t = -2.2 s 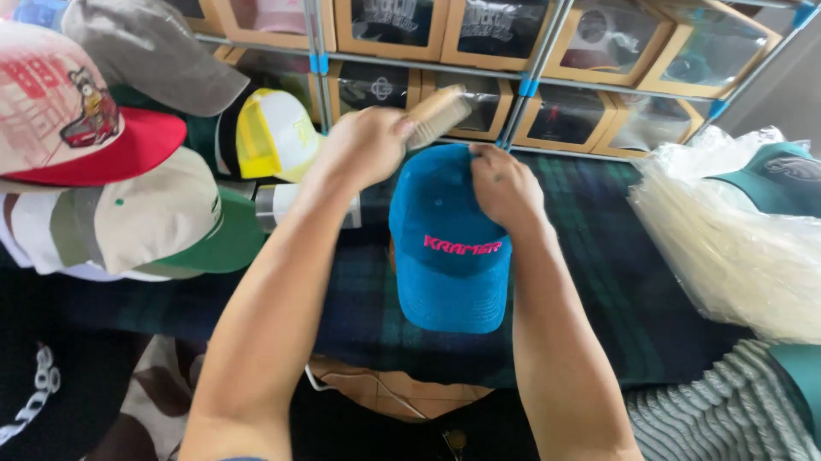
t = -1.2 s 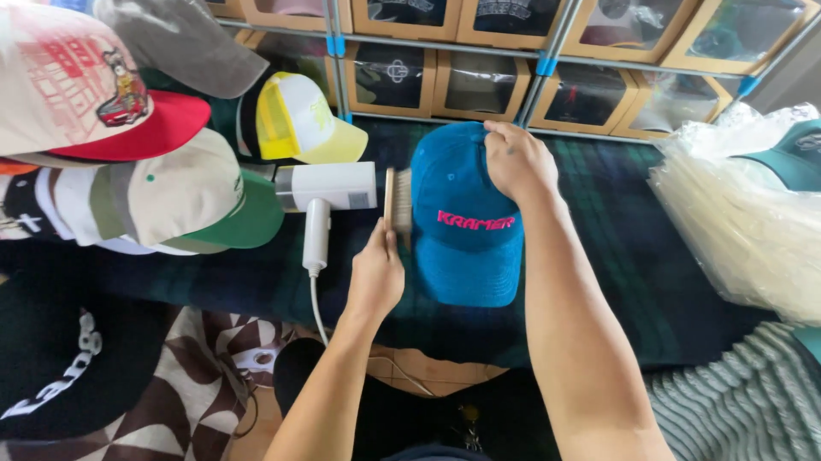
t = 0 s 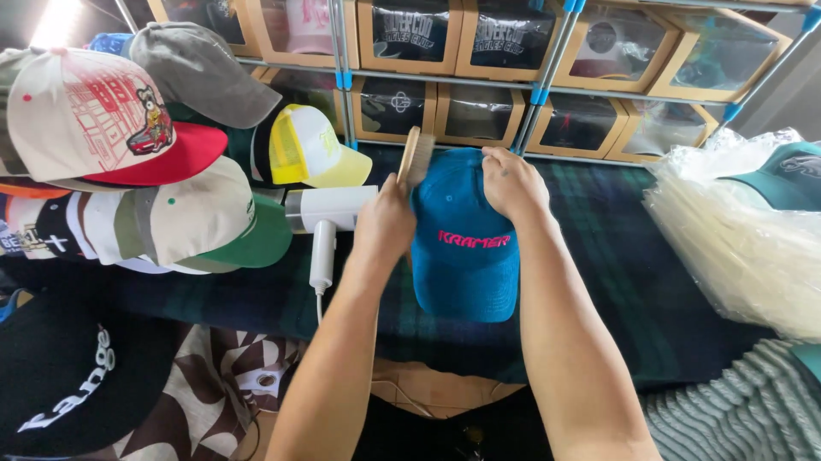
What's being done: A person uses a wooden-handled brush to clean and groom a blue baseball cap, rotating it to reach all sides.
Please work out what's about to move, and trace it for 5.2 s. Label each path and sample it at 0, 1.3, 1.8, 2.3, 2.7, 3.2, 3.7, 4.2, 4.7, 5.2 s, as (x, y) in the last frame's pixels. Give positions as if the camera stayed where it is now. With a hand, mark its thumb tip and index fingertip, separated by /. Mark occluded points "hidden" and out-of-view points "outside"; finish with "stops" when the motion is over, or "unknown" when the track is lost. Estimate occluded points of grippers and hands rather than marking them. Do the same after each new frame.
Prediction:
wooden-handled brush: (412, 161) (454, 136) (497, 142) (447, 122) (392, 179) (386, 219) (466, 192) (429, 220) (413, 276) (527, 286)
left hand: (402, 202)/(398, 183) (424, 151)/(428, 144) (471, 137)/(471, 137) (424, 131)/(420, 147) (378, 203)/(377, 208) (381, 256)/(366, 234) (400, 204)/(398, 164) (453, 157)/(469, 143) (480, 171)/(487, 156) (478, 168)/(486, 156)
right hand: (493, 156)/(485, 150) (481, 156)/(496, 157) (469, 169)/(505, 162) (481, 162)/(500, 168) (491, 156)/(484, 155) (501, 152)/(492, 151) (494, 237)/(506, 181) (456, 250)/(453, 214) (432, 294)/(446, 286) (552, 312)/(553, 305)

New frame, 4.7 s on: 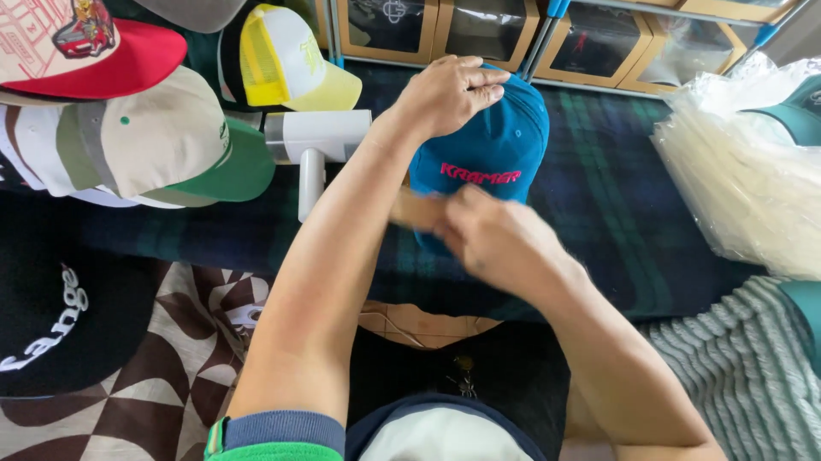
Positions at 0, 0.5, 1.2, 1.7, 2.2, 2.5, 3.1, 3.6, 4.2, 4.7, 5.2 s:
wooden-handled brush: (421, 211) (538, 223) (491, 237) (556, 215) (555, 209) (415, 247) (554, 218) (541, 207) (468, 215) (570, 126) (580, 173)
right hand: (442, 231)/(456, 222) (563, 250)/(564, 243) (519, 260)/(520, 255) (576, 241)/(572, 244) (580, 232)/(584, 237) (446, 268)/(469, 276) (576, 241)/(581, 238) (567, 227)/(582, 218) (490, 234)/(514, 232) (583, 164)/(593, 178) (590, 201)/(596, 211)

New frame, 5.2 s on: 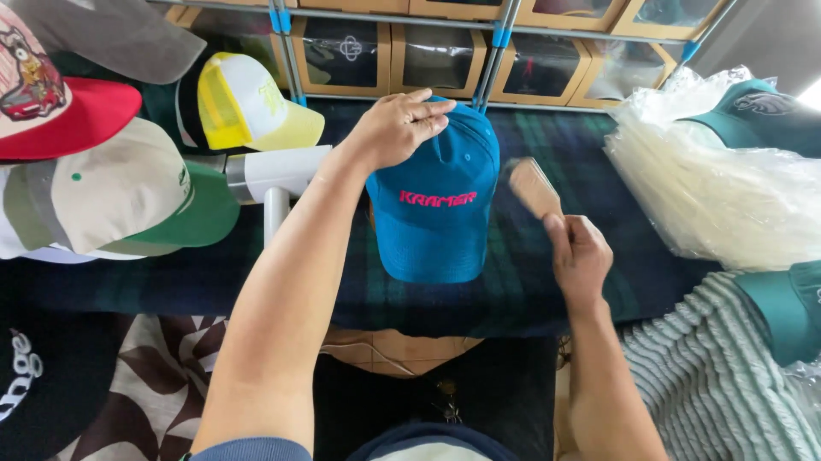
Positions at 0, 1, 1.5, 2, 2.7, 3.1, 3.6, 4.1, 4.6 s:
wooden-handled brush: (538, 192) (515, 180) (506, 167) (532, 110) (359, 172) (401, 153) (403, 220) (387, 215) (366, 170)
left hand: (447, 116)/(454, 104) (440, 112)/(448, 94) (426, 113)/(425, 94) (415, 98)/(412, 90) (387, 209)/(383, 193) (396, 180)/(380, 163) (382, 229)/(367, 206) (371, 226)/(352, 205) (362, 193)/(357, 204)
right hand: (550, 218)/(558, 227) (526, 214)/(515, 210) (513, 179)/(508, 172) (555, 152)/(552, 137) (407, 245)/(399, 229) (438, 97)/(426, 95) (422, 104)/(423, 97) stops

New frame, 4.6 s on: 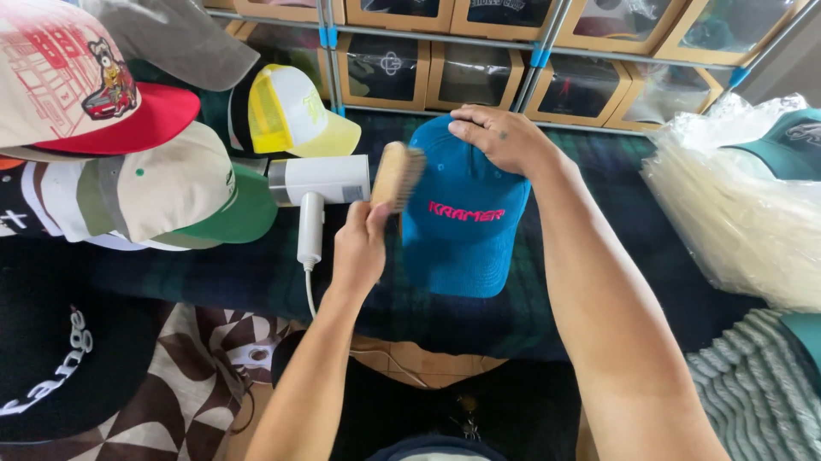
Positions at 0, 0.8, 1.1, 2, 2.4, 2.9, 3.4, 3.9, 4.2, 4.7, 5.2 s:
wooden-handled brush: (393, 182) (384, 205) (400, 145) (466, 128) (435, 115) (446, 115) (426, 180) (440, 239) (414, 208) (413, 251) (369, 235)
left hand: (387, 204)/(381, 214) (379, 217)/(382, 206) (385, 168)/(387, 155) (451, 157)/(450, 123) (424, 145)/(414, 118) (430, 124)/(435, 123) (417, 218)/(406, 185) (414, 244)/(422, 225) (379, 224)/(379, 199) (390, 276)/(389, 272) (387, 272)/(376, 282)
right hand: (454, 119)/(453, 111) (454, 122)/(454, 115) (460, 107)/(460, 107) (483, 132)/(478, 121) (473, 109)/(459, 107) (472, 110)/(459, 108) (473, 111)/(462, 108) (472, 113)/(461, 109) (470, 115)/(459, 111) (475, 115)/(462, 110) (403, 307)/(406, 261)

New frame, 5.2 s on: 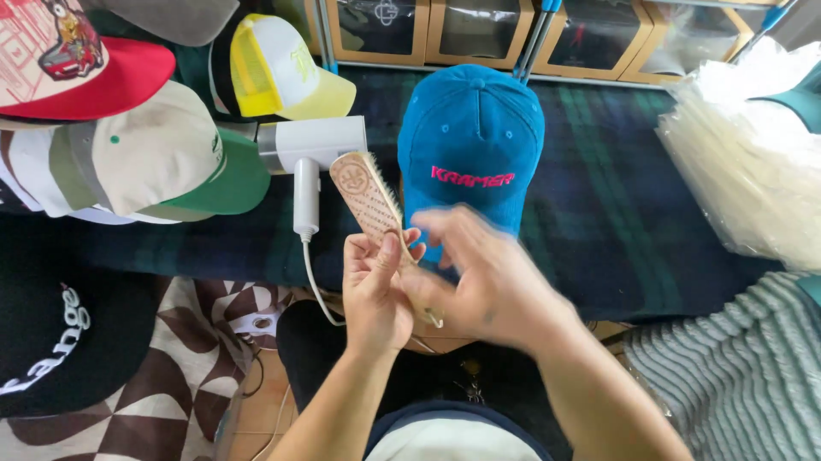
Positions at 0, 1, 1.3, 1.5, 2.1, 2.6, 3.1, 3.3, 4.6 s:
wooden-handled brush: (369, 202) (492, 239) (530, 222) (498, 204) (549, 153) (542, 99) (566, 102) (499, 60) (498, 42)
left hand: (390, 241)/(379, 252) (430, 256)/(432, 256) (441, 252)/(440, 252) (439, 253)/(437, 256) (440, 254)/(442, 257) (443, 56)/(438, 46) (416, 65)/(418, 68) (479, 88)/(458, 62) (481, 70)/(493, 19)
right hand: (408, 279)/(410, 230) (527, 274)/(526, 261) (559, 257)/(565, 243) (534, 220)/(534, 208) (548, 180)/(539, 202) (558, 153)/(556, 142) (584, 136)/(567, 141) (538, 89)/(532, 97) (471, 135)/(478, 113)

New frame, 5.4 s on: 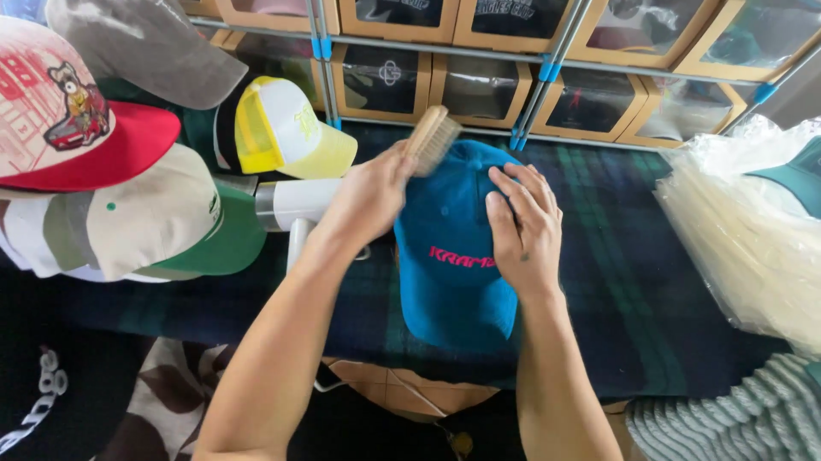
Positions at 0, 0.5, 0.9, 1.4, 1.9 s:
wooden-handled brush: (427, 143) (378, 226) (371, 261) (587, 250) (581, 277)
left hand: (406, 158)/(410, 147) (384, 250)/(384, 228) (362, 304)/(388, 277) (385, 273)/(377, 249) (395, 235)/(387, 227)
right hand: (494, 196)/(492, 172) (491, 196)/(489, 174) (408, 354)/(406, 296) (585, 285)/(597, 280) (539, 240)/(519, 226)

